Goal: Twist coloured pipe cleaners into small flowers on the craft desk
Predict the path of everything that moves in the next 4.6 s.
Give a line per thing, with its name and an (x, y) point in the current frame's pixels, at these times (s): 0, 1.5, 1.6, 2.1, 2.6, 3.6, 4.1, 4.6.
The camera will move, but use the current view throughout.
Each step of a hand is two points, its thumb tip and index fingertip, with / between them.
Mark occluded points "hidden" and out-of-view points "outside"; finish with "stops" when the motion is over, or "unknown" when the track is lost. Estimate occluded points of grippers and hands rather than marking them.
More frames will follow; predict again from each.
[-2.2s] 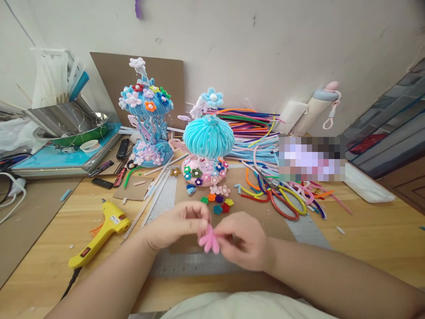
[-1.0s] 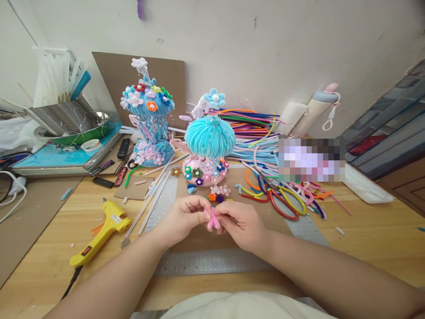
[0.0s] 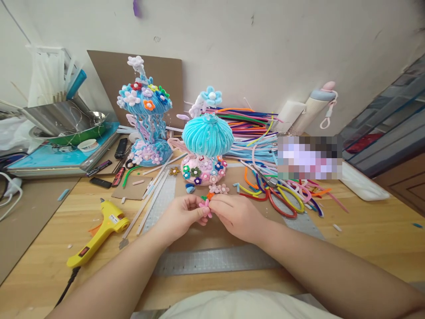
left hand: (214, 210)/(209, 211) (210, 209)/(212, 213) (211, 211)/(213, 215) (211, 214)/(212, 216) (212, 212)/(208, 209) (200, 213)/(212, 214) (207, 216)/(213, 213) (213, 208)/(212, 207)

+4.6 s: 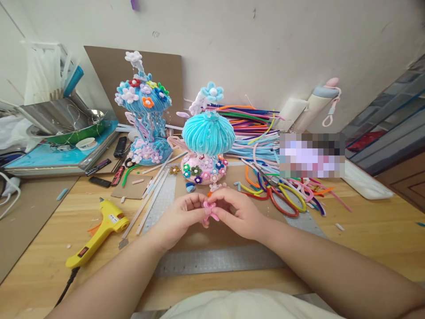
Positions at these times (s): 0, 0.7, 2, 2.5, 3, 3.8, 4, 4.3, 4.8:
right hand: (215, 208)/(211, 210) (216, 209)/(213, 214) (215, 209)/(212, 213) (211, 206)/(214, 209) (214, 209)/(210, 211) (216, 210)/(216, 217) (214, 207)/(217, 218) (213, 211)/(211, 213) (215, 208)/(210, 209)

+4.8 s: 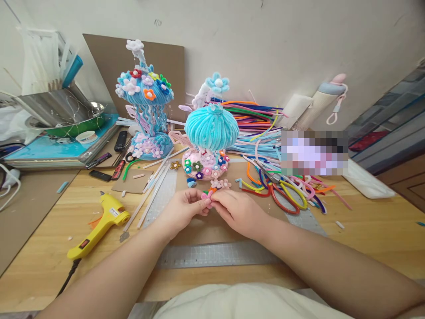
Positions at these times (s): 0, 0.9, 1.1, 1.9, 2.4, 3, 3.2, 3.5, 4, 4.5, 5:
right hand: (216, 203)/(211, 204) (217, 204)/(210, 205) (215, 205)/(210, 201) (213, 204)/(212, 204) (218, 201)/(213, 205) (216, 203)/(212, 208) (212, 201)/(214, 205) (219, 186)/(216, 194) (213, 200)/(215, 203) (216, 199)/(212, 198) (211, 204)/(211, 211)

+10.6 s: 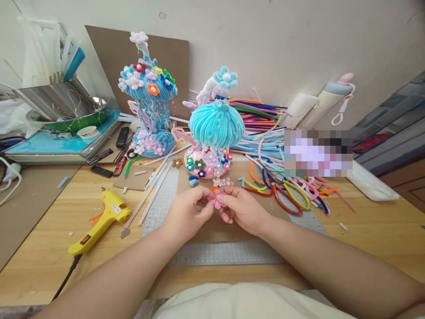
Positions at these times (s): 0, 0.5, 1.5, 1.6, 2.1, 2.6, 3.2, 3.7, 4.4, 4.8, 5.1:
left hand: (213, 202)/(216, 203) (217, 200)/(216, 195) (218, 202)/(218, 202) (219, 202)/(218, 202) (215, 192)/(210, 195) (212, 193)/(208, 195) (216, 198)/(211, 199) (218, 197)/(214, 199) (220, 200)/(216, 200) (217, 196)/(214, 195) (215, 201)/(216, 200)
right hand: (216, 196)/(218, 204) (217, 195)/(219, 201) (217, 194)/(218, 201) (217, 194)/(218, 201) (215, 196)/(217, 202) (215, 196)/(217, 199) (215, 197)/(216, 199) (216, 203)/(217, 203) (217, 204)/(218, 203) (216, 194)/(215, 196) (223, 202)/(218, 199)

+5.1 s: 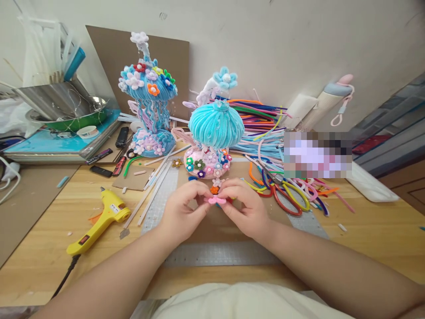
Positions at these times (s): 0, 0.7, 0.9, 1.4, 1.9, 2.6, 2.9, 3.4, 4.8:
pink pipe cleaner flower: (216, 200) (223, 215) (222, 216) (222, 217) (218, 202) (213, 199) (214, 199) (213, 200) (213, 193)
left hand: (214, 201)/(215, 201) (210, 217)/(226, 221) (210, 218)/(226, 221) (211, 222)/(223, 222) (221, 205)/(220, 204) (220, 201)/(216, 200) (221, 202)/(216, 201) (220, 202)/(217, 203) (214, 196)/(211, 199)
right hand: (222, 202)/(218, 200) (231, 216)/(228, 220) (229, 217)/(228, 220) (229, 217)/(228, 218) (225, 202)/(223, 207) (218, 199)/(218, 202) (218, 200)/(219, 202) (219, 203)/(217, 205) (216, 196)/(214, 195)

